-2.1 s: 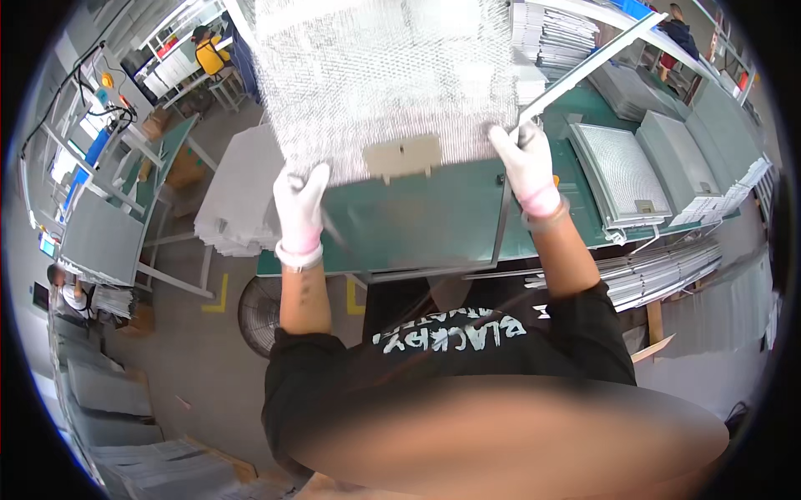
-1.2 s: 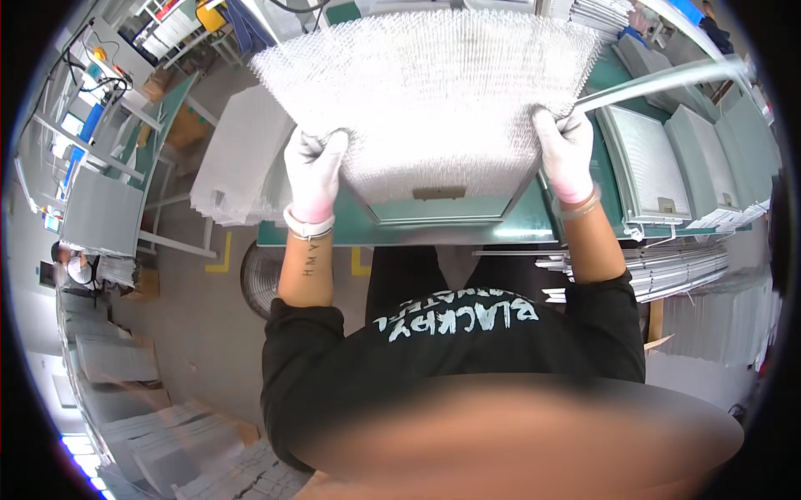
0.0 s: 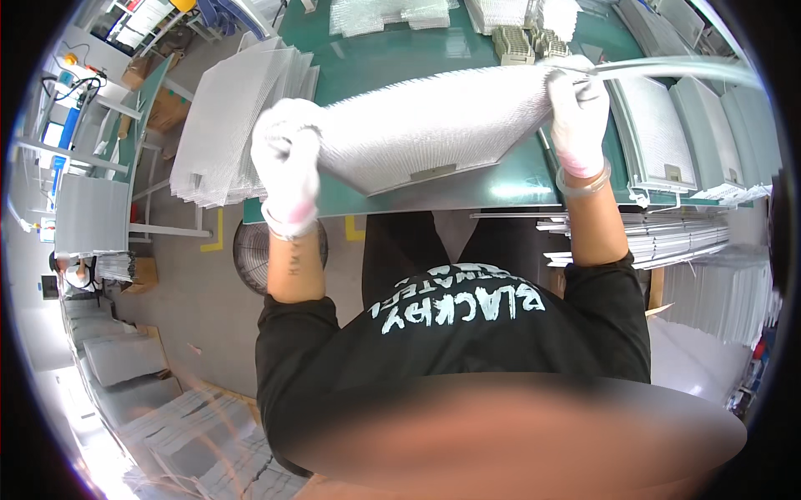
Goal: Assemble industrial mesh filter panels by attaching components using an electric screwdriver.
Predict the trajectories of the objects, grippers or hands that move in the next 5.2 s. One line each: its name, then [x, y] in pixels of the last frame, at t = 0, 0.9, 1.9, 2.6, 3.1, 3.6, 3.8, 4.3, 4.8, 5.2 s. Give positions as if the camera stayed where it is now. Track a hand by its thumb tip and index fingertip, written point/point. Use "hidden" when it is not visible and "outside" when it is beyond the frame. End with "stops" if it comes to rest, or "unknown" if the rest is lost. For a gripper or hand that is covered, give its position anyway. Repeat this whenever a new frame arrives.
mesh filter panel with latch: [432, 127] [462, 258] [447, 143] [458, 250] [458, 247] [456, 247] [454, 241] [436, 123] stops
aluminum frame strip: [526, 137] [541, 199] [534, 133] [530, 180] [532, 179] [531, 180] [532, 176] [532, 143] stops
left hand: [305, 125]/[302, 104] [437, 201]/[456, 178] [327, 166]/[334, 155] [391, 233]/[419, 196] [383, 215]/[400, 190] [394, 221]/[415, 189] [384, 228]/[400, 203] [332, 114]/[325, 104] [398, 187]/[359, 166] [395, 191]/[360, 177]
right hand: [541, 78]/[534, 63] [576, 275]/[573, 255] [563, 102]/[554, 102] [583, 232]/[564, 226] [576, 235]/[565, 222] [585, 229]/[563, 221] [595, 212]/[571, 195] [549, 82]/[559, 95] [549, 76]/[567, 102] [549, 78]/[569, 105]

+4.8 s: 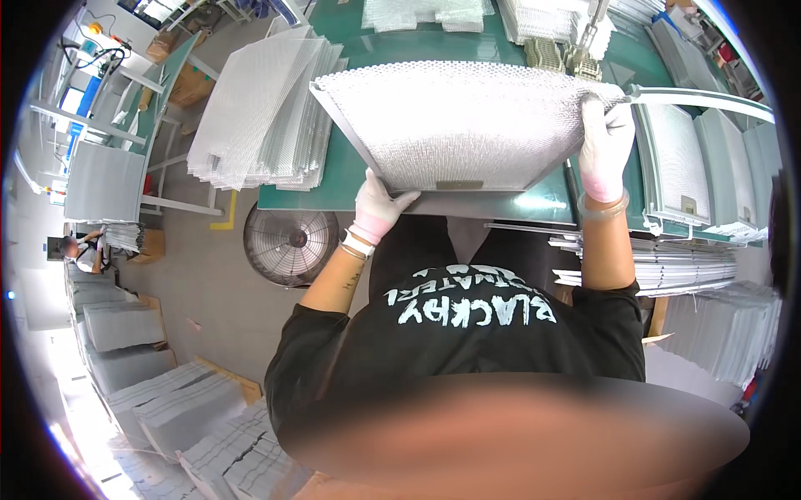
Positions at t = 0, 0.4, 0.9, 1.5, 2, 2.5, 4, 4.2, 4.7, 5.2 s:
mesh filter panel with latch: [463, 129] [463, 128] [466, 130] [468, 126] [457, 139] [441, 135] [428, 108] [429, 108] [432, 107] [440, 103]
aluminum frame strip: [559, 162] [558, 162] [559, 160] [564, 150] [563, 171] [554, 173] [443, 72] [442, 69] [446, 67] [453, 63]
black-handled mallet: [571, 187] [571, 187] [571, 187] [571, 187] [571, 187] [571, 187] [724, 186] [633, 186] [595, 191] [584, 185]
electric screwdriver with screw feeder: [593, 20] [593, 20] [593, 20] [593, 20] [593, 20] [593, 20] [593, 20] [593, 20] [593, 20] outside
left hand: [416, 189]/[379, 164] [412, 192]/[379, 175] [403, 172]/[374, 134] [349, 104]/[348, 107] [364, 113]/[362, 96] [373, 87]/[325, 69] [573, 156]/[581, 88] [576, 142]/[576, 73] [583, 148]/[584, 95] [584, 129]/[565, 132]
right hand: [579, 96]/[595, 125] [579, 98]/[595, 128] [582, 104]/[593, 130] [576, 101]/[635, 55] [550, 109]/[502, 81] [521, 99]/[459, 68] [690, 237]/[718, 189] [655, 239]/[662, 188] [594, 211]/[596, 178] unknown

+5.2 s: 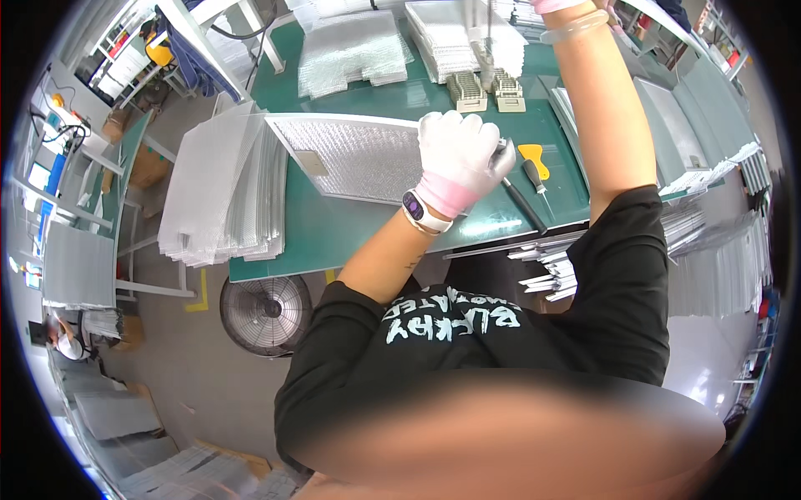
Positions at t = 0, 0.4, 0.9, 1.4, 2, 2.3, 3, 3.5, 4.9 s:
mesh filter panel with latch: [372, 157] [369, 156] [353, 160] [350, 166] [383, 228] [409, 243] [460, 276] [471, 278] [455, 254]
aluminum frame strip: [376, 119] [374, 116] [307, 103] [370, 187] [435, 275] [433, 295] [508, 263] [507, 267] [496, 269]
electric screwdriver with screw feeder: [482, 15] [492, 24] [460, 45] [452, 72] [473, 50] [464, 65] [454, 135] [448, 157] outside
left hand: [502, 144]/[484, 152] [495, 138]/[485, 139] [498, 152]/[491, 146] [486, 164]/[480, 157] [400, 314]/[388, 305] [378, 212]/[368, 182] [444, 259]/[427, 254] [454, 270]/[451, 252] [442, 230]/[428, 213]
right hand: outside outside outside/[462, 3] outside outside outside [486, 89]/[466, 95] [467, 163]/[413, 105] [502, 232]/[463, 181]

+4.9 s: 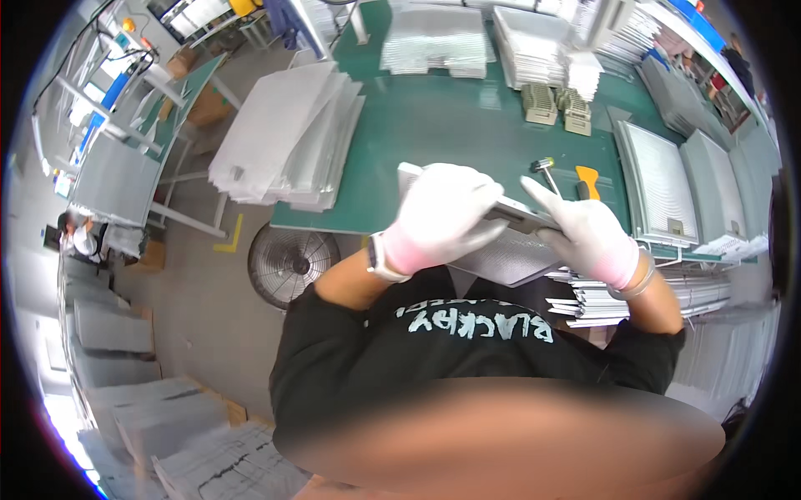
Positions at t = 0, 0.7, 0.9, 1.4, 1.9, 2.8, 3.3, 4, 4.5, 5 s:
mesh filter panel with latch: [501, 247] [661, 188] stops
aluminum frame strip: [532, 276] [648, 134] stops
notched mesh sheet: [275, 131] [280, 99] [358, 105] [448, 176] [440, 168] [446, 177] stops
notched mesh sheet: [434, 40] [434, 40] [434, 40] [434, 40] [428, 19] [444, 164] [445, 171] [445, 172] [451, 175] [451, 175]
left hand: [496, 219]/[489, 198] [215, 137]/[214, 116] [382, 216]/[390, 193] [417, 200]/[411, 169] [415, 198]/[399, 169] [406, 194]/[378, 167] [412, 199]/[385, 172] [411, 200]/[385, 175] [410, 202]/[401, 168] [409, 202]/[402, 171]
right hand: [550, 239]/[526, 180] [659, 234]/[676, 236] [635, 219]/[651, 213] [487, 82]/[489, 70] [462, 10]/outside [503, 206]/[510, 181] [500, 211]/[506, 190] [501, 210]/[506, 190] [515, 111]/[522, 110] [541, 17]/[568, 13]

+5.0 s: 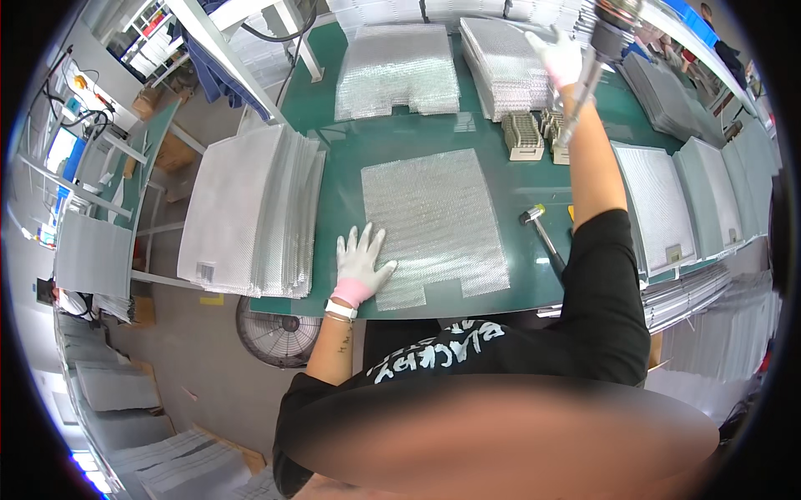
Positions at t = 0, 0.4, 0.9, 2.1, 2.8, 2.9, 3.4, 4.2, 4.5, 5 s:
notched mesh sheet: [511, 52] [416, 167] [427, 215] [442, 248] [442, 248] [442, 248] [442, 248] [442, 248] [460, 263] [455, 269]
olive plastic latch: hidden hidden [529, 159] [537, 155] [446, 339] [448, 339] [455, 332] [458, 326] [490, 337] [495, 338]
left hand: [392, 264]/[380, 230] [419, 256]/[408, 216] [401, 260]/[367, 225] [426, 304]/[418, 275] [429, 331]/[438, 325] [425, 325]/[436, 320] [432, 322]/[437, 319] [447, 339]/[451, 335] [488, 312]/[498, 274] unknown
right hand: [524, 32]/[553, 22] [461, 267]/[496, 214] [497, 252]/[515, 206] [531, 158]/[534, 146] [459, 331]/[455, 326] [462, 326]/[456, 323] [461, 314]/[456, 313] [458, 323]/[448, 325] [502, 320]/[488, 315] [506, 317]/[495, 314]

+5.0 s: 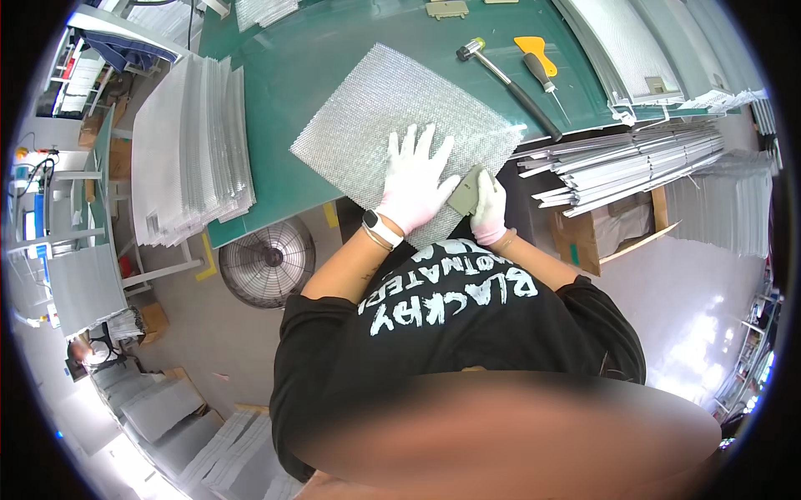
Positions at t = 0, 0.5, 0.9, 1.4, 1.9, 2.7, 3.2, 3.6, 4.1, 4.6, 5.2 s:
notched mesh sheet: [401, 132] [397, 140] [395, 142] [397, 141] [400, 145] [382, 95] [382, 95] [382, 95] [383, 106] [349, 71] [345, 76]
olive plastic latch: [467, 192] [464, 193] [463, 186] [460, 187] [454, 197] [397, 148] [397, 148] [397, 148] [383, 166] [356, 121] [358, 121]
aluminum frame strip: hidden hidden hidden hidden [584, 151] [553, 157] [494, 207] [502, 284] [499, 245] [489, 236] [501, 216]
right hand: [478, 174]/[466, 174] [466, 168]/[460, 170] [457, 166]/[450, 172] [459, 157]/[448, 160] [444, 178]/[439, 179] [491, 170]/[488, 160] [510, 182]/[480, 179] [695, 138]/[683, 132] [448, 126]/[439, 119] [458, 149]/[451, 118] [441, 109]/[433, 84]

